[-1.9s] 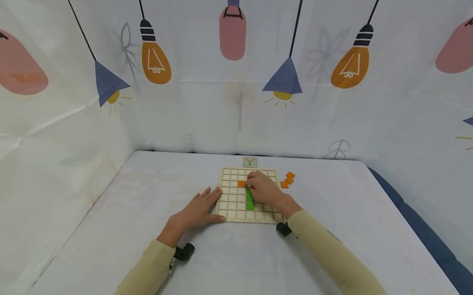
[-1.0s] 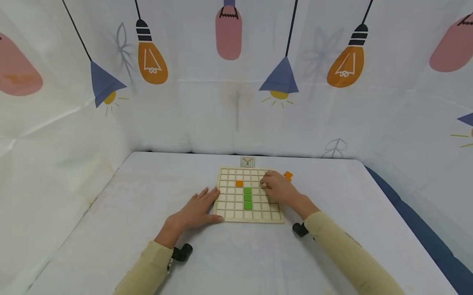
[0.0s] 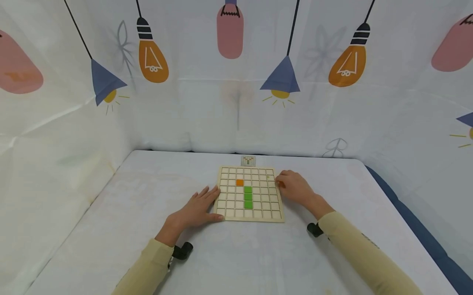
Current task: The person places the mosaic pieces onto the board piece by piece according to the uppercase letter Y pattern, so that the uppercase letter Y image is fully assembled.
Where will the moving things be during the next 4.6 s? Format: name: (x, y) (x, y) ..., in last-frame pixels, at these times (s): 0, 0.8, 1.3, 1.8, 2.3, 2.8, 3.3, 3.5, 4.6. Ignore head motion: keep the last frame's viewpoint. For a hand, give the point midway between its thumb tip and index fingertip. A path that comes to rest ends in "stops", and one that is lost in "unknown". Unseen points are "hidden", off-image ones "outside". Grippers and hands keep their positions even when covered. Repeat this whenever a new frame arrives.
orange square mosaic tile: hidden (283, 184) (282, 184) (281, 183) (277, 180) (268, 180) (262, 180) (258, 179) (244, 174)
right hand: (279, 186) (283, 188) (284, 187) (282, 186) (277, 184) (269, 184) (262, 184) (258, 183) (243, 179)

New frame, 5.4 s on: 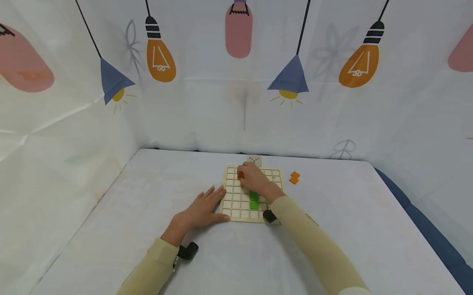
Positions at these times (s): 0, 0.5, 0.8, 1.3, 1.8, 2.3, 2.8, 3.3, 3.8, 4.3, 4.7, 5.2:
right hand: (241, 179) (237, 178) (236, 178) (241, 178) (246, 180) (254, 181) (266, 182) (278, 180) (287, 181) (295, 182) (300, 184) (300, 185)

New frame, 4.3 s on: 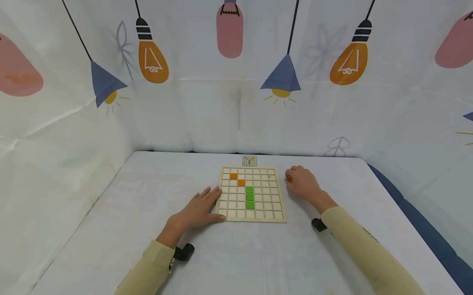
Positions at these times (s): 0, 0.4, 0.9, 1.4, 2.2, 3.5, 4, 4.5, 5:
orange square mosaic tile: (289, 179) (292, 179) (292, 179) (291, 179) (286, 179) (270, 183) (264, 184) (261, 184) (261, 187)
right hand: (290, 180) (295, 182) (295, 183) (293, 184) (288, 183) (270, 187) (264, 188) (262, 188) (262, 192)

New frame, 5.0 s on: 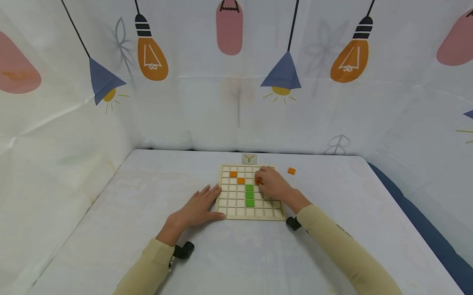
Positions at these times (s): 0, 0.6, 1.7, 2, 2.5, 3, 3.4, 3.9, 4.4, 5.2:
right hand: (259, 185) (258, 185) (258, 183) (259, 183) (260, 183) (265, 183) (272, 179) (280, 176) (287, 171) (293, 175)

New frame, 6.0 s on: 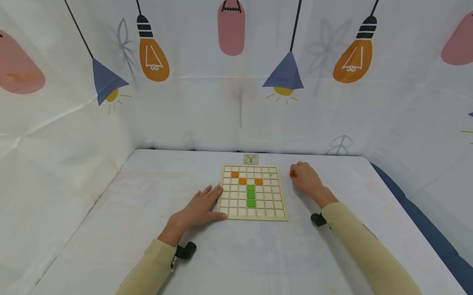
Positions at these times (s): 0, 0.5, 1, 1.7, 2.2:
orange square mosaic tile: (293, 173) (292, 175) (285, 173) (272, 174) (269, 175)
right hand: (295, 177) (293, 178) (286, 175) (274, 178) (270, 179)

